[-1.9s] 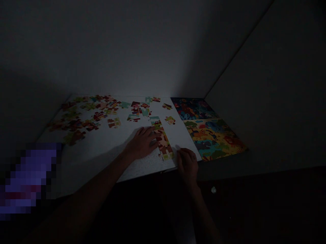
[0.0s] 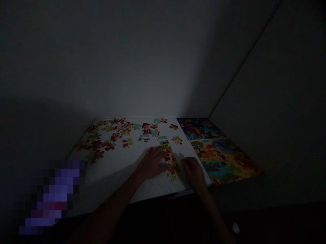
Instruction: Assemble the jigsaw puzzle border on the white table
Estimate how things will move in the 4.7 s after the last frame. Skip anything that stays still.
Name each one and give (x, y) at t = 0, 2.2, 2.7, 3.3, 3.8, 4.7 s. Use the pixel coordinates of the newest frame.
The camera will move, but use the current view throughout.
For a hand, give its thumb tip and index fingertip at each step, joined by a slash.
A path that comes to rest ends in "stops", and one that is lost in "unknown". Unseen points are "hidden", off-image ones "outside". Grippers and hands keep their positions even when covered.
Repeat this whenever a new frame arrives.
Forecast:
yellow-green fence-pattern edge puzzle piece: (127, 143) hidden (128, 143) (134, 147) (136, 154) (140, 160)
left hand: (169, 167)/(168, 154) (133, 146)/(132, 140) (134, 145)/(129, 140) (131, 153)/(135, 145) (129, 157)/(138, 150) (142, 160)/(142, 152)
right hand: (183, 161)/(181, 163) (170, 132)/(168, 132) (170, 132)/(169, 132) (165, 134)/(164, 133) (164, 134)/(163, 134) (162, 136)/(161, 135)

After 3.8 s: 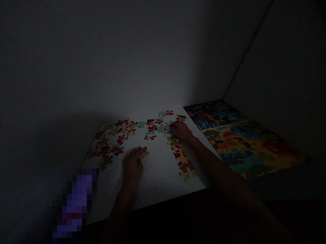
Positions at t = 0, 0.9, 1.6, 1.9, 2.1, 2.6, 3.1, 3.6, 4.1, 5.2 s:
yellow-green fence-pattern edge puzzle piece: (144, 154) (149, 160) (160, 170) (164, 172) (169, 173) (173, 175) (177, 176) (178, 176) (178, 177) (178, 174)
left hand: (137, 159)/(146, 150) (150, 160)/(150, 152) (161, 171)/(160, 162) (166, 174)/(166, 164) (170, 175)/(169, 165) (175, 177)/(174, 167) (178, 178)/(177, 168) stops
right hand: (171, 128)/(169, 127) (169, 130)/(168, 130) (169, 129)/(168, 129) (169, 129)/(168, 129) (169, 129)/(168, 129) (169, 129)/(168, 129) (169, 129)/(168, 129) (169, 129)/(168, 128) (169, 129)/(168, 128) (185, 116)/(182, 117)

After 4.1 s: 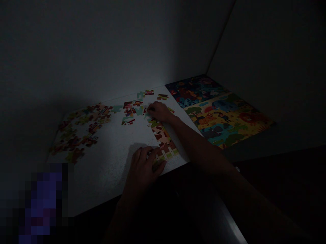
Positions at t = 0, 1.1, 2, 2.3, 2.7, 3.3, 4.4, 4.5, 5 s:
brown and green edge puzzle piece: (105, 119) (105, 119) (105, 119) (105, 119) (105, 119) (105, 119) (107, 121) (108, 122) (110, 124)
left hand: (162, 161)/(161, 149) (160, 161)/(160, 151) (159, 161)/(162, 151) (159, 161)/(163, 150) (161, 163)/(163, 150) (143, 144)/(146, 135) (116, 126)/(116, 121) (115, 127)/(116, 121) (117, 132)/(118, 125)
right hand: (149, 111)/(148, 110) (165, 94)/(163, 96) (167, 98)/(165, 99) (166, 101)/(163, 97) (162, 103)/(159, 100) (163, 104)/(160, 102) unknown

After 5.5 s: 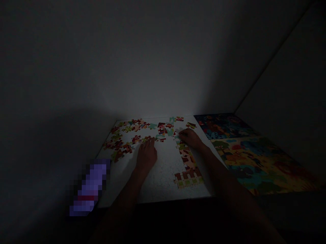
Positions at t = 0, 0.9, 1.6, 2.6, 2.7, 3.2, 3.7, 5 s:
brown and green edge puzzle piece: (148, 140) (150, 151) (153, 161) (158, 170) (158, 170) (159, 171) (164, 178) (170, 182)
left hand: (152, 148)/(154, 139) (159, 165)/(159, 156) (163, 180)/(164, 167) (159, 181)/(162, 166) (156, 178)/(158, 164) (159, 179)/(162, 167) (162, 184)/(167, 174) (169, 189)/(172, 177)

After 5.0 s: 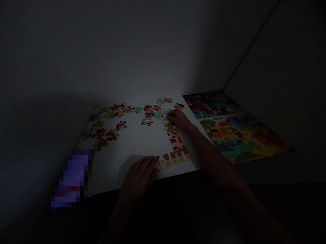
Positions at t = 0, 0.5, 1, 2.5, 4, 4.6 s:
left hand: (155, 170)/(158, 159) (157, 169)/(161, 159) (158, 169)/(161, 158) (157, 169)/(159, 157) (146, 132)/(146, 124) (146, 132)/(146, 126)
right hand: (168, 117)/(167, 116) (168, 116)/(167, 116) (169, 116)/(167, 116) (169, 116)/(167, 116) (182, 109)/(180, 107) (180, 112)/(177, 110)

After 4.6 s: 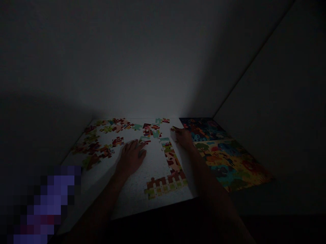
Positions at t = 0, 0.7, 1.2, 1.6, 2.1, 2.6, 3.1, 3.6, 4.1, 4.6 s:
dark brown and yellow striped edge puzzle piece: (175, 129) (175, 129) (175, 131) (175, 131) (175, 132) (174, 131) (170, 135) (167, 145) (166, 156) (159, 171)

